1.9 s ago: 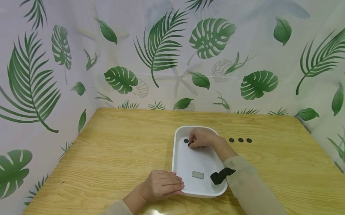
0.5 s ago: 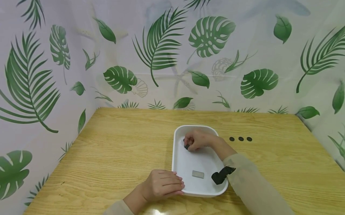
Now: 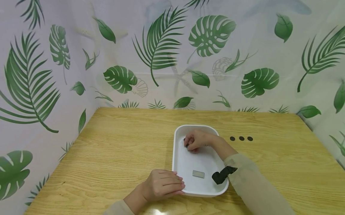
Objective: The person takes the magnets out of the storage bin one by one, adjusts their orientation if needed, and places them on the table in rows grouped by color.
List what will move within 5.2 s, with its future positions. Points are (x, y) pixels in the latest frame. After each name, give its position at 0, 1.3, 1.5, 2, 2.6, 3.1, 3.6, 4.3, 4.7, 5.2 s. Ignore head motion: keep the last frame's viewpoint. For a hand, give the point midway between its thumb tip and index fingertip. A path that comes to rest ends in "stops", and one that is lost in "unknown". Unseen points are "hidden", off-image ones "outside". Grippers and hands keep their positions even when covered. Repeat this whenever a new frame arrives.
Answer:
round black magnet: (186, 144) (184, 137) (185, 134) (187, 130) (189, 126) (194, 125) (205, 125) (225, 127) (238, 126) (250, 126)
right hand: (191, 145) (187, 136) (188, 133) (189, 129) (192, 125) (196, 124) (207, 124) (224, 125) (235, 125) (246, 125)

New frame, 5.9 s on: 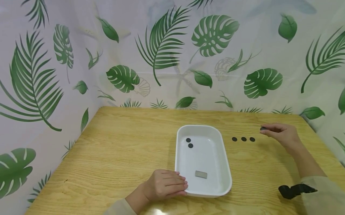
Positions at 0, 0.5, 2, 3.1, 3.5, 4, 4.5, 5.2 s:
round black magnet: (263, 129) (262, 131) (257, 148) stops
right hand: (258, 127) (258, 130) (254, 144) (256, 142) (255, 137) (250, 131) (248, 122) (234, 113)

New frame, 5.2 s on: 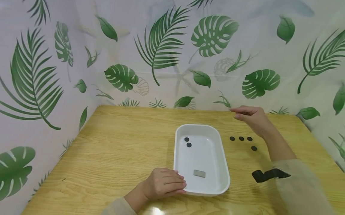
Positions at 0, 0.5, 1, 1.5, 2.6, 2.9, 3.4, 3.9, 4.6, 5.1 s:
round black magnet: (189, 145) (189, 145) (189, 145) (189, 145) (189, 145) (189, 145) (188, 146) (187, 145) (187, 140) (187, 136)
right hand: (233, 113) (216, 106) (202, 111) (193, 122) (191, 138) (192, 141) (192, 143) (192, 143) (191, 138) (190, 135)

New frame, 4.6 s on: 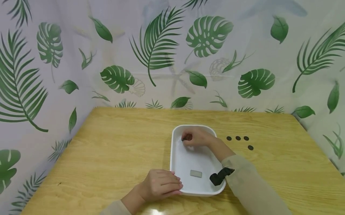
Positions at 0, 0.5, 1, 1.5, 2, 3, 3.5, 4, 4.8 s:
round black magnet: (184, 140) (184, 136) (184, 135) (185, 131) (187, 124) (194, 114) (206, 112) (220, 116) (237, 126)
right hand: (188, 139) (187, 136) (187, 135) (187, 131) (189, 125) (196, 115) (207, 113) (219, 117) (234, 126)

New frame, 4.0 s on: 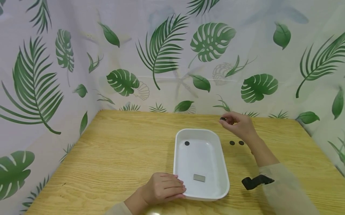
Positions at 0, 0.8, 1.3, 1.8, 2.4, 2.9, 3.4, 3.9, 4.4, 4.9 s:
round black magnet: (223, 119) (240, 129) (242, 136) (243, 143) (244, 149) stops
right hand: (223, 120) (237, 129) (240, 136) (241, 143) (241, 148) (242, 148) (242, 148) (240, 140) (236, 132) (233, 126)

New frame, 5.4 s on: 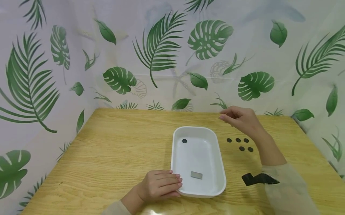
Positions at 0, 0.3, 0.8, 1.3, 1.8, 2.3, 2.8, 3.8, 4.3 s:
right hand: (222, 116) (216, 112) (201, 110) (192, 118) (190, 124) (189, 129) (188, 136) (188, 142) (190, 143)

